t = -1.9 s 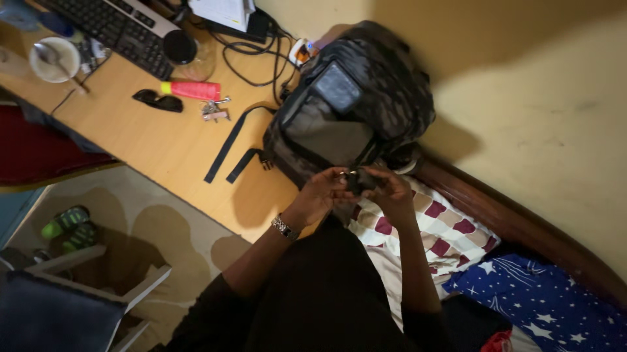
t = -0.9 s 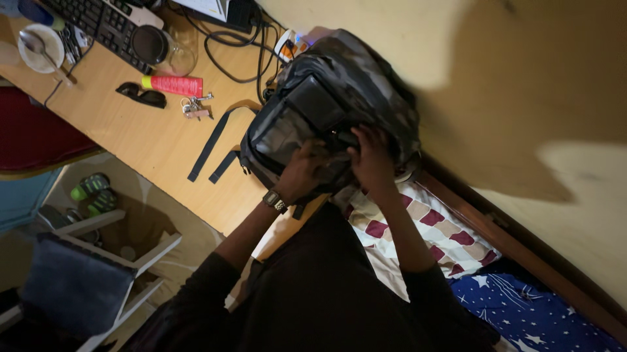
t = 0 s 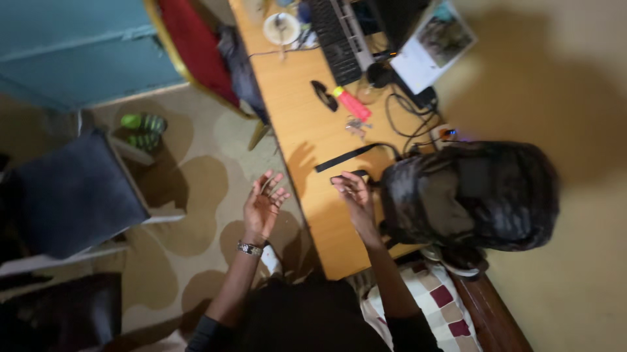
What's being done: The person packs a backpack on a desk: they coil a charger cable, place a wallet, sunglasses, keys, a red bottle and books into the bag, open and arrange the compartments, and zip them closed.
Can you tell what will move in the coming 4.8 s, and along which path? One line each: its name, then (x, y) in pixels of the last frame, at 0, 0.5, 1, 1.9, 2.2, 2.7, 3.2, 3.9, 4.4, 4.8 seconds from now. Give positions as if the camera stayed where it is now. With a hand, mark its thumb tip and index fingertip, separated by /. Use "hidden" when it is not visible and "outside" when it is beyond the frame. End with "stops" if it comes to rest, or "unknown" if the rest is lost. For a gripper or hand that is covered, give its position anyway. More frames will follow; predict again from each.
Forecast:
black charger with coiled cable: (462, 213) (478, 210) stops
black sunglasses: (324, 96) (324, 96) (324, 96) (233, 55) (163, 80) (105, 158) (161, 176) (341, 203) (309, 173) (315, 165)
left hand: (256, 184)/(272, 173) (277, 164)/(283, 163) (308, 100)/(304, 85) (210, 63)/(203, 56) (139, 93)/(125, 85) (68, 173)/(60, 165) (117, 187)/(102, 178) (298, 208)/(298, 200) (269, 180)/(268, 168) (279, 166)/(279, 156)
right hand: (340, 189)/(343, 174) (314, 170)/(306, 168) (324, 118)/(331, 119) (257, 60)/(263, 57) (195, 79)/(200, 69) (153, 168)/(157, 158) (209, 191)/(212, 179) (374, 220)/(379, 209) (339, 188)/(344, 179) (341, 185)/(348, 178)

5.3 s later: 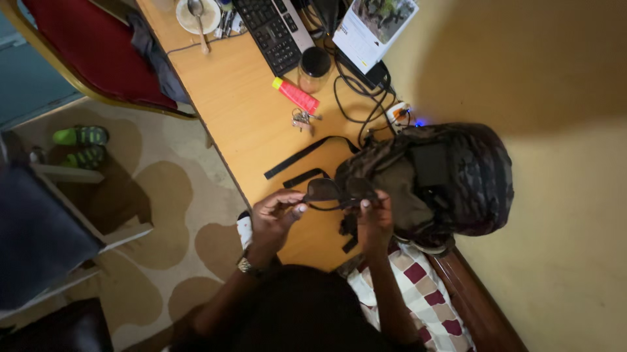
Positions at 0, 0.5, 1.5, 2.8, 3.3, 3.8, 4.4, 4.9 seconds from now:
black sunglasses: (339, 192) (368, 196) (438, 154) (455, 156) (457, 158) (458, 159) (465, 156) (473, 155)
left hand: (305, 206)/(304, 195) (336, 213)/(334, 201) (405, 169)/(399, 159) (417, 172)/(420, 167) (415, 173)/(415, 167) (414, 172)/(417, 167) (420, 166)/(421, 161) (426, 159)/(429, 157)
right hand: (367, 203)/(369, 194) (394, 208)/(396, 198) (466, 166)/(468, 156) (483, 154)/(489, 145) (490, 154)/(495, 145) (492, 154)/(497, 144) (499, 152)/(508, 144) (506, 148)/(515, 139)

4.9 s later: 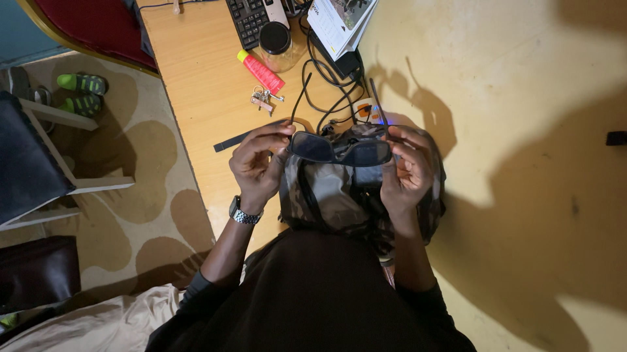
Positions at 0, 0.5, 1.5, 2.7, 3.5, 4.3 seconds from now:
black sunglasses: (340, 151) (342, 152) (351, 141) (400, 168) (367, 165) (365, 147)
left hand: (285, 145)/(286, 142) (287, 146)/(286, 143) (299, 147)/(297, 139) (340, 205)/(360, 184) (332, 202)/(352, 195) (349, 200)/(348, 195)
right hand: (383, 151)/(393, 142) (385, 151)/(394, 142) (389, 155)/(390, 139) (425, 163)/(447, 153) (380, 161)/(376, 152) (364, 142)/(367, 132)

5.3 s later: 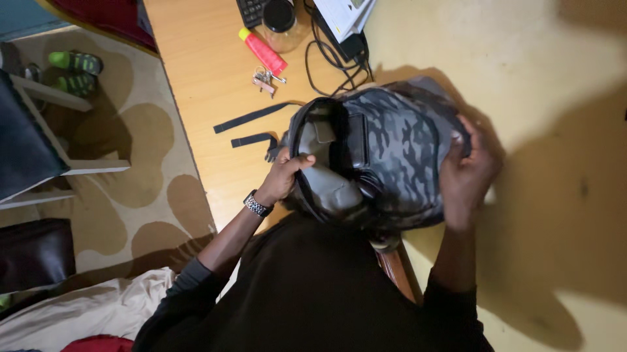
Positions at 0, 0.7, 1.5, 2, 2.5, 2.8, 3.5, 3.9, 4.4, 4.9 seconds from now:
red tube with yellow cap: (264, 52) (264, 52) (264, 52) (264, 52) (264, 52) (264, 52) (221, 61) (180, 29) outside outside
camouflage backpack: (378, 156) (383, 139) (362, 153) stops
left hand: (309, 160)/(308, 163) (319, 158)/(320, 154) (207, 212)/(211, 179) (189, 206)/(201, 182) (209, 138)/(213, 135) (216, 73)/(227, 67) (218, 74)/(233, 67) (188, 41)/(199, 26) (133, 1)/outside (109, 1)/outside
right hand: (458, 137)/(462, 119) (411, 142)/(431, 126) (209, 217)/(209, 175) (206, 220)/(207, 187) (220, 133)/(231, 116) (232, 71)/(244, 45) (204, 63)/(210, 49) (169, 28)/(179, 24) outside outside

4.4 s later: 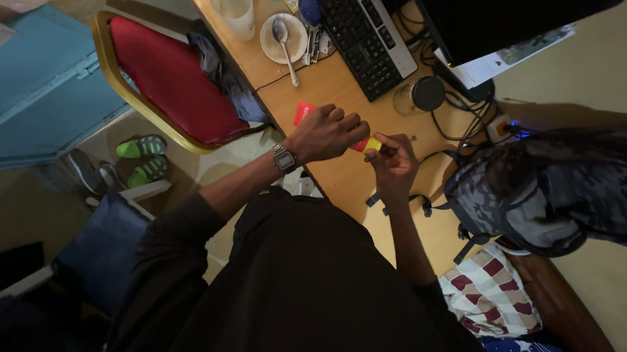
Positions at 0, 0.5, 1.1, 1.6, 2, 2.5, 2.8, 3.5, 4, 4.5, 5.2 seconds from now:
red tube with yellow cap: (336, 128) (330, 139) (332, 156) (311, 135) (324, 145) (323, 168) (354, 176) (391, 199) (407, 269) outside (611, 250)
left hand: (351, 136)/(357, 128) (343, 152)/(354, 137) (345, 162)/(347, 143) (330, 138)/(323, 128) (336, 150)/(334, 136) (357, 191)/(360, 179) (369, 187)/(364, 178) (380, 191)/(377, 168) (374, 284)/(371, 277) (439, 341)/(465, 327) outside/(622, 256)
right hand: (368, 152)/(375, 136) (363, 164)/(369, 148) (344, 193)/(371, 165) (359, 165)/(340, 147) (338, 160)/(345, 152) (345, 182)/(369, 143) (381, 172)/(383, 159) (398, 211)/(393, 200) (433, 269)/(426, 250) outside (601, 268)/(621, 249)

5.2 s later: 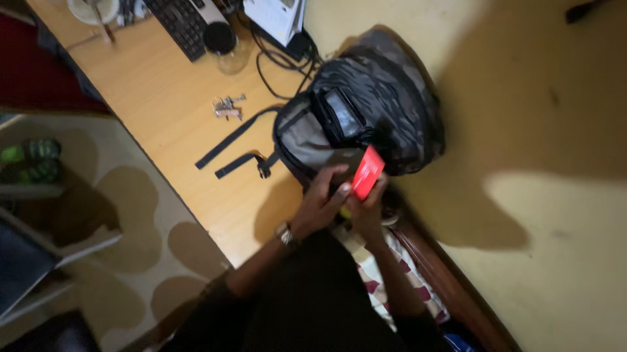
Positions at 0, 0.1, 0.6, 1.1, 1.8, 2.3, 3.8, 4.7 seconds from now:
red tube with yellow cap: (365, 177) (370, 154) (352, 97) (341, 93) (330, 116) stops
bunch of keys: (228, 108) (228, 108) (228, 108) (228, 108) (228, 108) (228, 108) (223, 118) (235, 135)
camouflage backpack: (362, 110) (362, 110) (362, 109) (370, 99) (360, 126) stops
left hand: (344, 185)/(345, 168) (352, 164)/(351, 142) (340, 123)/(341, 104) (333, 56)/(333, 39) (246, 138)/(239, 129) (179, 155)/(164, 119) (170, 133)/(164, 114) (184, 143)/(172, 119)
right hand: (352, 193)/(366, 172) (361, 170)/(372, 152) (359, 110)/(362, 90) (344, 105)/(349, 87) (243, 163)/(236, 145) (201, 149)/(202, 134) (202, 112)/(204, 111) (224, 128)/(225, 134)

